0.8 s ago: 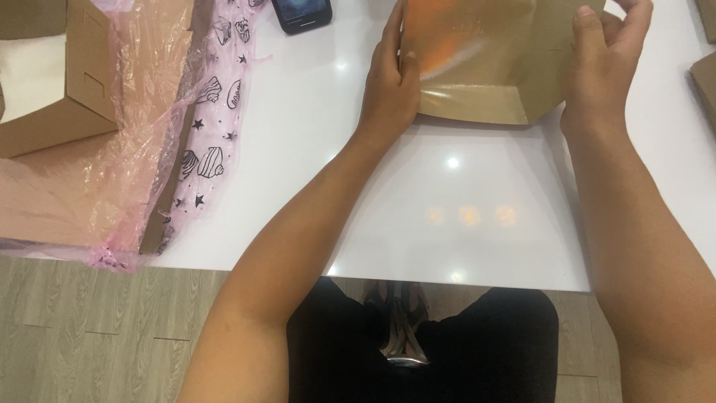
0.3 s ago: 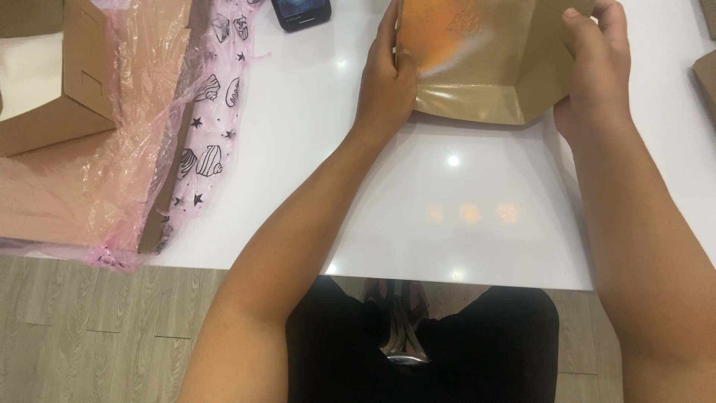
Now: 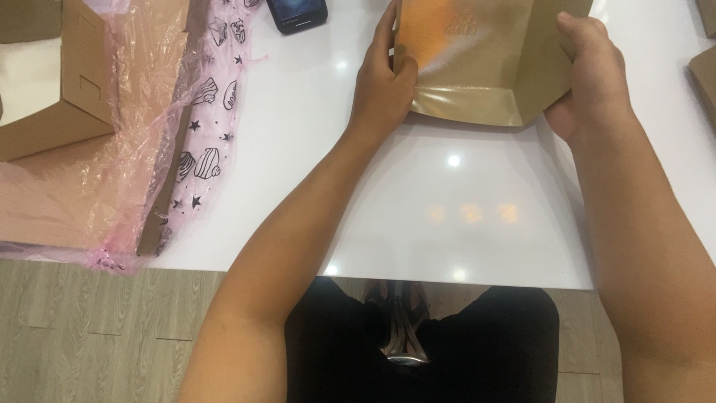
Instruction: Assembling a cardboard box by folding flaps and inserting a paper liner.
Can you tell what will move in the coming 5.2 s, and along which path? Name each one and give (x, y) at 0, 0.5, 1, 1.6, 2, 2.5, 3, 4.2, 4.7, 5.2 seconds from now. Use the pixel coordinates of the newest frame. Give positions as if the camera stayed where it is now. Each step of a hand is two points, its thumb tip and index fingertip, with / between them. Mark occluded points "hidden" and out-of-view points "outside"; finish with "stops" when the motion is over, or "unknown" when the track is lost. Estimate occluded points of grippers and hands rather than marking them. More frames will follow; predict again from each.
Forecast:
brown cardboard box with folding flaps: (483, 56) (462, 48) (443, 47) (433, 41) (425, 42) (424, 45) (429, 46) (427, 42) (420, 46) (418, 51)
left hand: (402, 59)/outside (501, 130)/(501, 90) (472, 95)/(483, 85) (466, 84)/(473, 65) (463, 74)/(463, 36) (468, 78)/(476, 55) (468, 93)/(477, 56) (468, 92)/(475, 55) (465, 93)/(483, 61) (451, 91)/(490, 59)
right hand: (563, 19)/(562, 32) (537, 33)/(531, 9) (520, 48)/(516, 26) (482, 73)/(498, 36) (484, 58)/(506, 19) (483, 62)/(506, 26) (477, 76)/(498, 41) (475, 74)/(491, 48) (466, 80)/(490, 46) (481, 83)/(499, 51)

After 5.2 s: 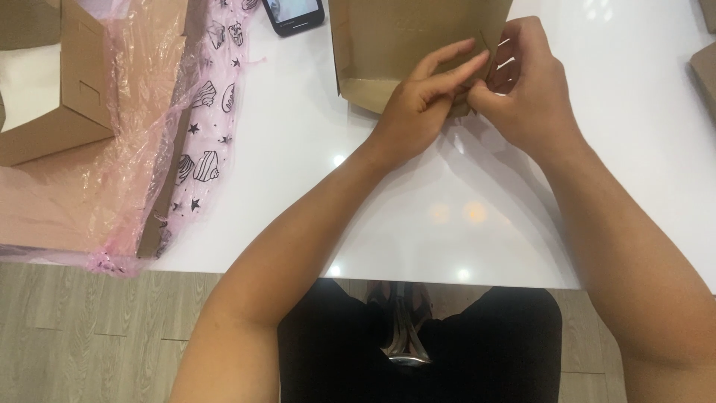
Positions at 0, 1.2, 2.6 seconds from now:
brown cardboard box with folding flaps: (414, 52) (407, 61) (455, 54)
left hand: (448, 92)/(486, 59) (440, 86)/(463, 61) (379, 64)/(375, 6)
right hand: (477, 83)/(495, 50) (471, 87)/(484, 55) (521, 72)/(518, 26)

